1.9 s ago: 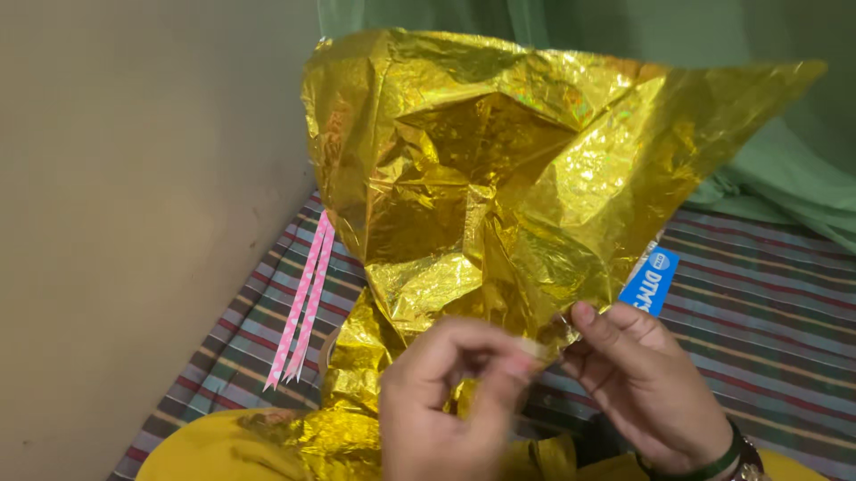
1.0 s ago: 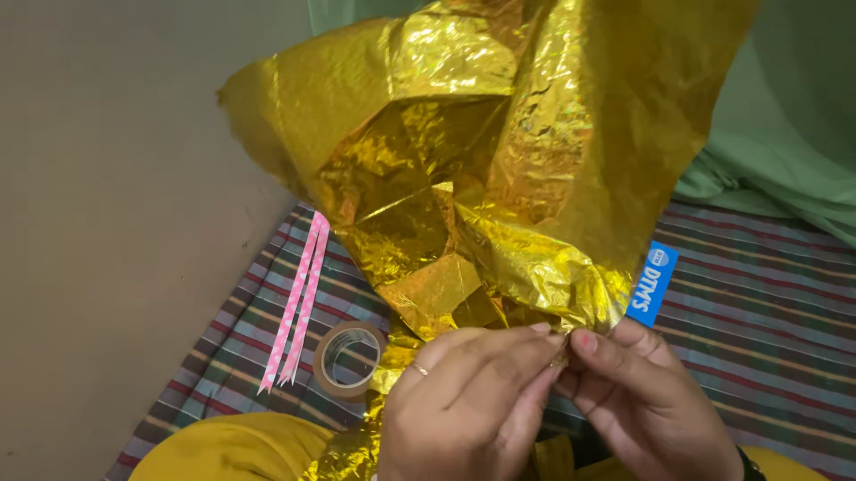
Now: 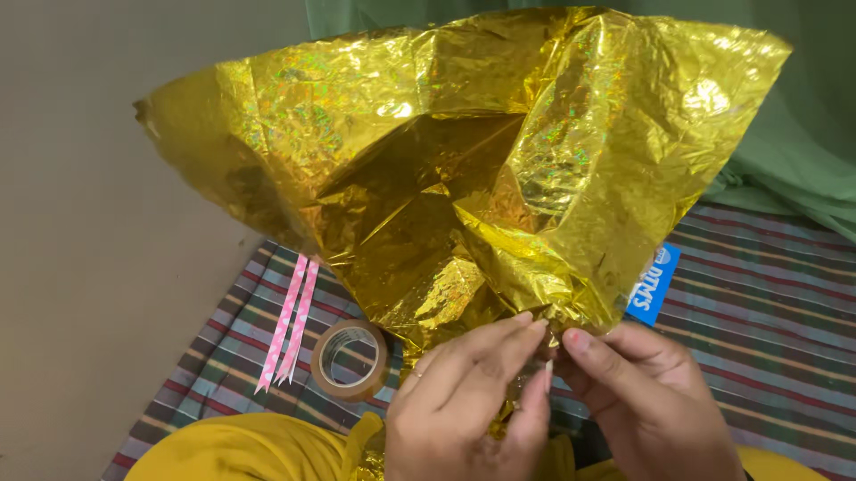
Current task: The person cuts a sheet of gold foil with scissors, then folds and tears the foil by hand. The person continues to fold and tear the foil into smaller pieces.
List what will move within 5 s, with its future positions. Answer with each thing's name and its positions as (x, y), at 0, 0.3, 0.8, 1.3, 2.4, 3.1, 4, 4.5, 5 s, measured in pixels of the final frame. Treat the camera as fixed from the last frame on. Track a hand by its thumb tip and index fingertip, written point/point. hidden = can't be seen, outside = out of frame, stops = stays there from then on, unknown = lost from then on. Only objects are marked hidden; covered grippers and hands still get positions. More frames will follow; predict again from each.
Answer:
gold foil sheet with silver back: (475, 180) (464, 185) (439, 197) (435, 232) (408, 348) (443, 338) (427, 307) (395, 299) (419, 310)
left hand: (541, 376)/(535, 323) (539, 363)/(533, 329) (540, 364)/(542, 332) (533, 359)/(530, 348) (527, 308)/(505, 318) (542, 376)/(569, 377) (551, 381)/(564, 379) (543, 372)/(548, 384) (544, 385)/(562, 377)
right hand: (589, 345)/(564, 333) (572, 353)/(558, 332) (572, 362)/(571, 338) (563, 353)/(552, 344) (569, 363)/(558, 336) (627, 385)/(639, 350) (614, 393)/(615, 360) (562, 376)/(573, 359) (600, 377)/(590, 339)

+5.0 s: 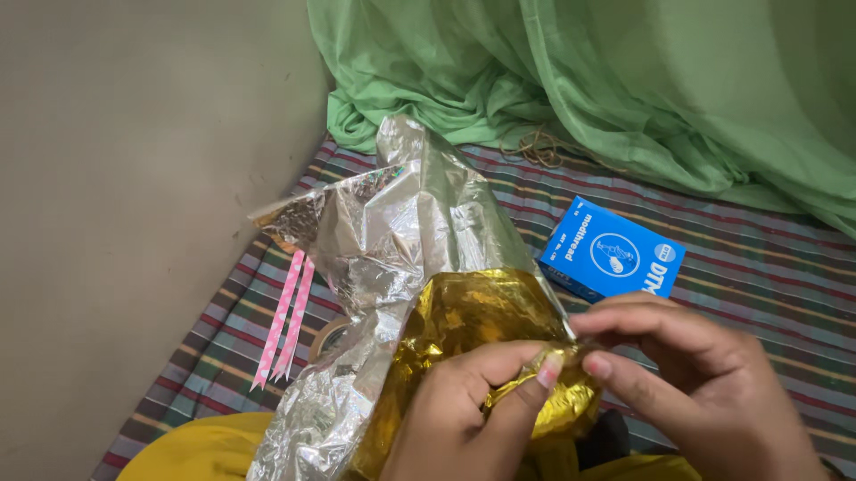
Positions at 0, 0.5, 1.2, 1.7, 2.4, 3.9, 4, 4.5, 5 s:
gold foil sheet with silver back: (421, 301) (435, 316) (437, 312) (432, 305) (417, 306) (382, 280) (389, 281) (450, 291) (447, 277)
left hand: (551, 375)/(567, 366) (555, 364)/(569, 364) (566, 362)/(566, 389) (568, 365)/(565, 398) (556, 338)/(553, 369) (559, 336)/(566, 351) (556, 345)/(572, 352) (572, 361)/(574, 381) (610, 388)/(637, 401)
right hand: (603, 366)/(593, 328) (601, 388)/(602, 346) (617, 385)/(606, 359) (601, 388)/(611, 379) (604, 346)/(609, 336) (630, 345)/(617, 315) (634, 349)/(627, 320) (649, 427)/(628, 329) (690, 479)/(697, 339)

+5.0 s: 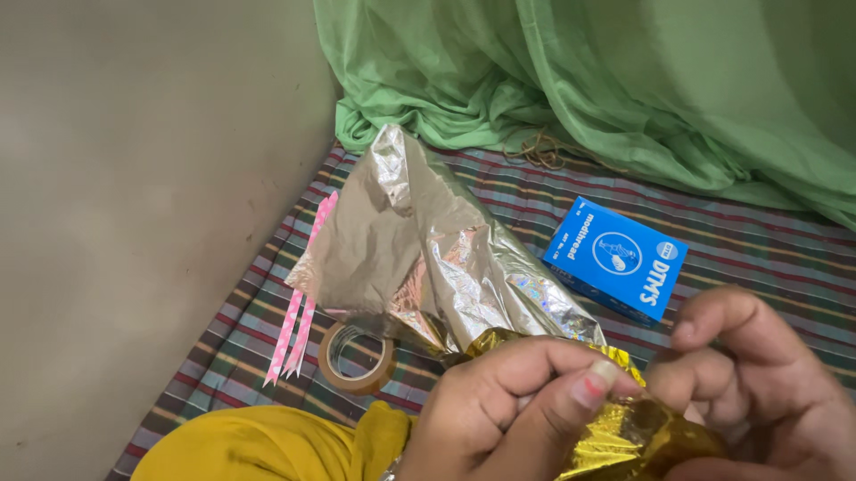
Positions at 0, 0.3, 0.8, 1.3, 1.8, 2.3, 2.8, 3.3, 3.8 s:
gold foil sheet with silver back: (441, 281) (428, 282) (414, 291) (397, 312) (411, 318) (445, 317) (471, 310) (453, 311) (410, 308)
left hand: (595, 386)/(623, 399) (612, 382)/(627, 393) (588, 377)/(591, 365) (587, 393)/(568, 361) (595, 418)/(602, 360) (600, 423)/(610, 379) (597, 438)/(612, 375) (566, 367)/(579, 344) (559, 372)/(554, 350)
right hand: (679, 475)/(685, 339) (686, 442)/(682, 346) (672, 413)/(648, 339) (649, 397)/(639, 320) (670, 392)/(628, 312) (676, 409)/(651, 321) (678, 406)/(635, 319) (639, 368)/(621, 302) (612, 357)/(610, 286)

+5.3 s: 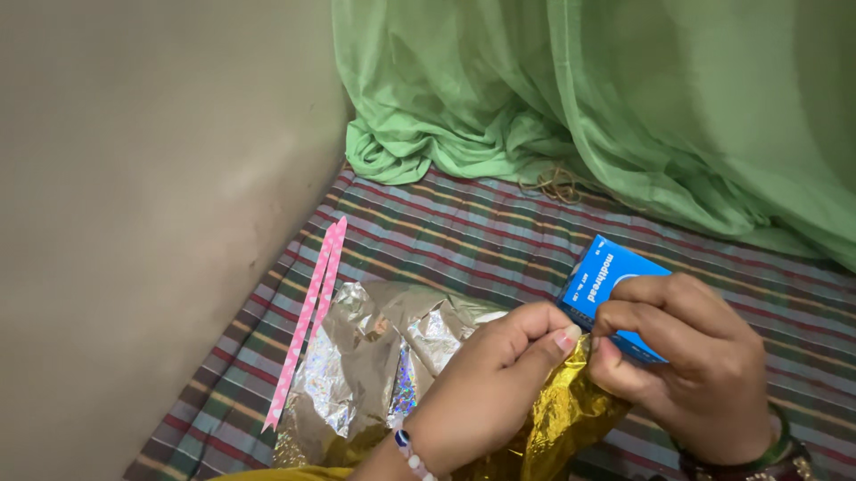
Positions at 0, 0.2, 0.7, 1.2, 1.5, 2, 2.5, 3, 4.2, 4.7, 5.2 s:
gold foil sheet with silver back: (408, 374) (413, 368) (407, 369) (413, 368) (406, 375) (400, 363) (391, 373) (388, 373) (302, 348) (267, 362) (294, 352)
small piece of clear tape: hidden hidden (570, 322) (621, 288) (612, 291) (585, 314) (566, 367) (567, 367) hidden hidden hidden
left hand: (573, 337)/(575, 360) (565, 334)/(566, 357) (552, 328)/(549, 337) (536, 322)/(533, 340) (510, 319)/(519, 339) (492, 312)/(506, 310) (479, 313)/(491, 310) (484, 315)/(494, 314) (391, 289)/(394, 284) (407, 296)/(410, 288) (429, 301)/(429, 292)
right hand: (600, 341)/(609, 317) (589, 329)/(596, 316) (578, 320)/(582, 308) (640, 287)/(635, 282) (633, 296)/(617, 298) (609, 307)/(602, 307) (570, 371)/(578, 378) (579, 362)/(577, 364) (510, 323)/(510, 320) (465, 296)/(465, 293) (583, 359)/(588, 361)

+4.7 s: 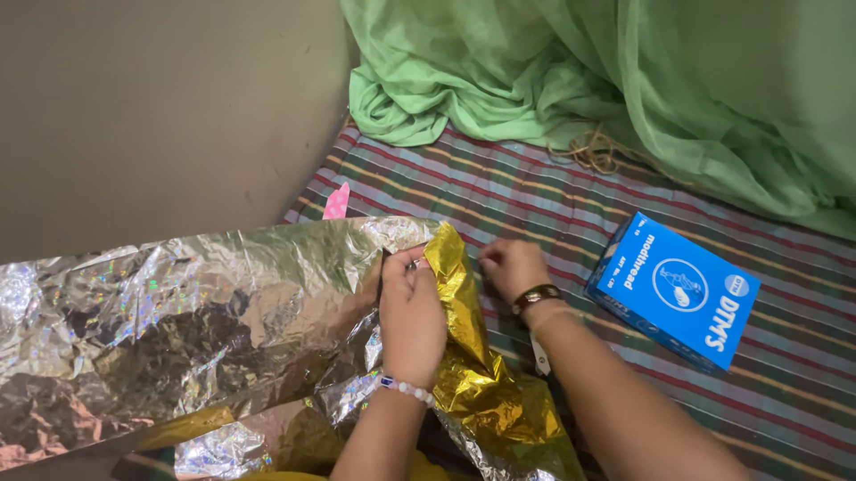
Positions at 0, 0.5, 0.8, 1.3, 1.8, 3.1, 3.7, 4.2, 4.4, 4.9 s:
gold foil sheet with silver back: (267, 341) (297, 327) (300, 336) (305, 332) (306, 329) (333, 312) (497, 338) (581, 330) (567, 265) (422, 181)
left hand: (425, 265)/(429, 255) (450, 271)/(450, 260) (457, 273)/(453, 262) (459, 275)/(456, 262) (461, 273)/(458, 262) (490, 282)/(501, 272) (550, 300)/(588, 320) (497, 387)/(495, 351) (448, 265)/(436, 245) (444, 267)/(440, 271)
right hand: (483, 260)/(483, 256) (610, 329)/(615, 331) (607, 334)/(605, 320) (595, 335)/(600, 331) (601, 337)/(608, 332) (605, 327)/(605, 309) (575, 239)/(516, 272) (745, 209)/(747, 210) (762, 223)/(758, 184) (594, 260)/(551, 289)

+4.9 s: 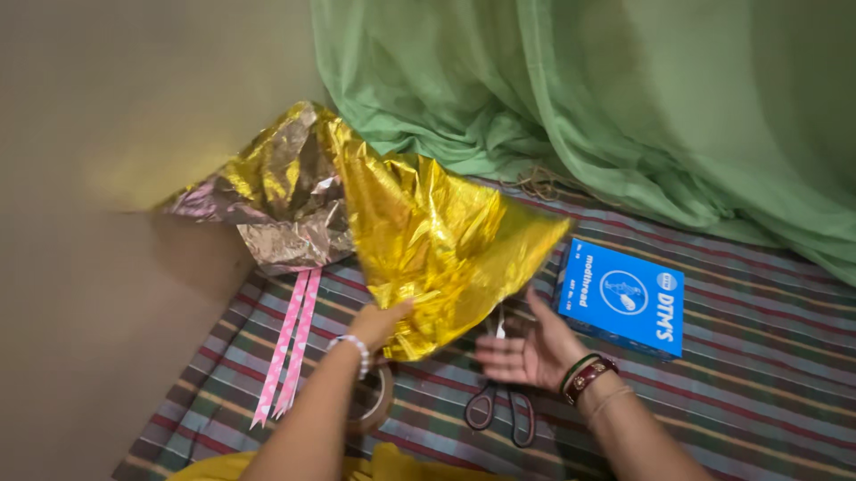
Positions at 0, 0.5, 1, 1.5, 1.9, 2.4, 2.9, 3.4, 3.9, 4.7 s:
gold foil sheet with silver back: (388, 227) (358, 234) (359, 305) (442, 280) (441, 257) (478, 259) (453, 240) (437, 253) (438, 248) (447, 264)
roll of brown tape: (361, 394) (361, 394) (361, 394) (361, 394) (361, 394) (361, 394) (361, 394) (368, 394) (374, 393) (354, 281)
left hand: (410, 302)/(407, 308) (462, 329)/(433, 324) (493, 354)/(488, 368) (394, 306)/(331, 247) (389, 350)/(419, 264) (310, 343)/(322, 307) (411, 356)/(375, 310) (366, 390)/(349, 337) (382, 389)/(368, 310) (363, 313)/(355, 257)
right hand: (533, 286)/(505, 317) (482, 314)/(536, 254) (514, 297)/(560, 271) (595, 270)/(578, 268) (596, 276)/(605, 279) (658, 306)/(649, 277) (542, 296)/(537, 280) (523, 331)/(516, 297) (540, 314)/(523, 288) (544, 334)/(521, 304)

